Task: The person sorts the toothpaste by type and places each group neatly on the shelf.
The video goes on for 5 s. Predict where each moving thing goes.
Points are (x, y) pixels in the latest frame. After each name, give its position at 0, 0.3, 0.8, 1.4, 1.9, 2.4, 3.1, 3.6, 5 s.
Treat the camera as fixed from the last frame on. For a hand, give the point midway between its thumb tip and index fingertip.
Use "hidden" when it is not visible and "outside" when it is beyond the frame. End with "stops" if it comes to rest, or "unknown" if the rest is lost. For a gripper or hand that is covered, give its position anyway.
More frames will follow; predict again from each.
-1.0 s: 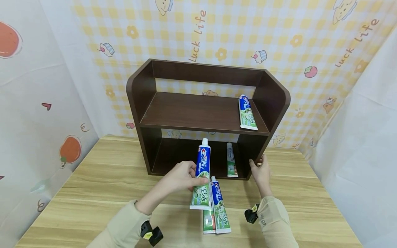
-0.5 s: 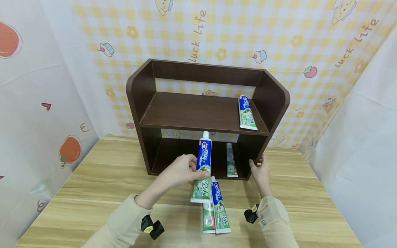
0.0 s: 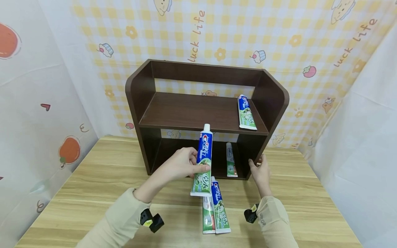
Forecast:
blue and green toothpaste tube: (203, 162) (203, 158) (203, 151) (204, 142) (207, 135) (209, 127) (209, 113) (207, 106) (207, 105)
left hand: (202, 164) (202, 161) (201, 154) (203, 144) (205, 139) (207, 131) (207, 117) (206, 110) (205, 105)

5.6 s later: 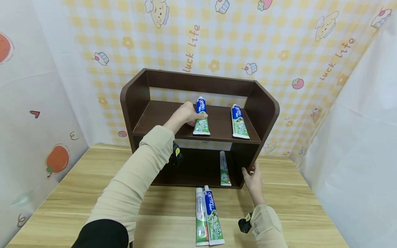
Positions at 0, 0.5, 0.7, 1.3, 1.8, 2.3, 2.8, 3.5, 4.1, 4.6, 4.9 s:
left hand: (199, 115) (198, 116) (198, 115) (197, 112) (192, 119) (188, 124) (187, 133) (187, 162) (192, 185) (191, 192) (192, 197)

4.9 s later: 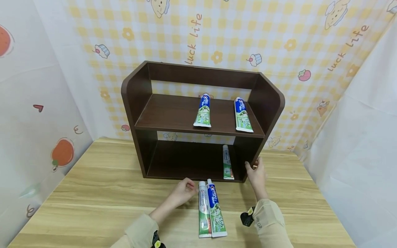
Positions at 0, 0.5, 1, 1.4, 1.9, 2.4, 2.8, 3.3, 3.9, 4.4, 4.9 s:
silver and green toothpaste tube: (203, 209) (203, 209) (203, 209) (204, 209) (203, 208) (201, 206) (198, 194) (197, 177) (199, 168) (198, 164) (200, 163)
left hand: (194, 191) (196, 199) (200, 204) (202, 206) (204, 211) (201, 208) (197, 195) (195, 178) (198, 170) (198, 165) (199, 163)

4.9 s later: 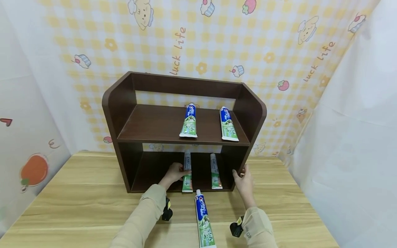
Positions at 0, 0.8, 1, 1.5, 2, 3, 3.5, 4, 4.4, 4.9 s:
left hand: (186, 173) (184, 173) (184, 173) (185, 171) (183, 170) (187, 186) (193, 197) (198, 207) (199, 209) (204, 220)

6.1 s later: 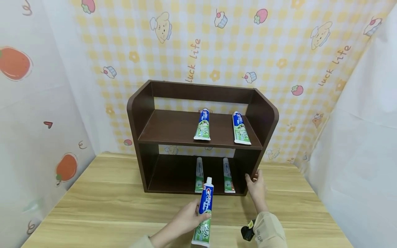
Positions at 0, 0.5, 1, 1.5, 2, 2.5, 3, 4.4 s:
blue and green toothpaste tube: (205, 213) (197, 200) (190, 188) (182, 173) (173, 154) (166, 132) (163, 115) (166, 123)
left hand: (206, 215) (197, 203) (188, 190) (179, 178) (171, 159) (162, 135) (159, 117) (163, 120)

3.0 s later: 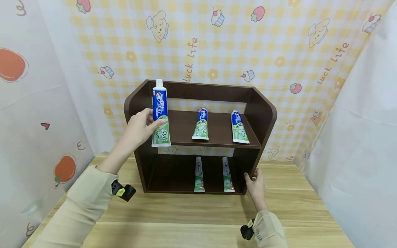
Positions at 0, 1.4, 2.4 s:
blue and green toothpaste tube: (161, 115) (164, 123) (163, 125)

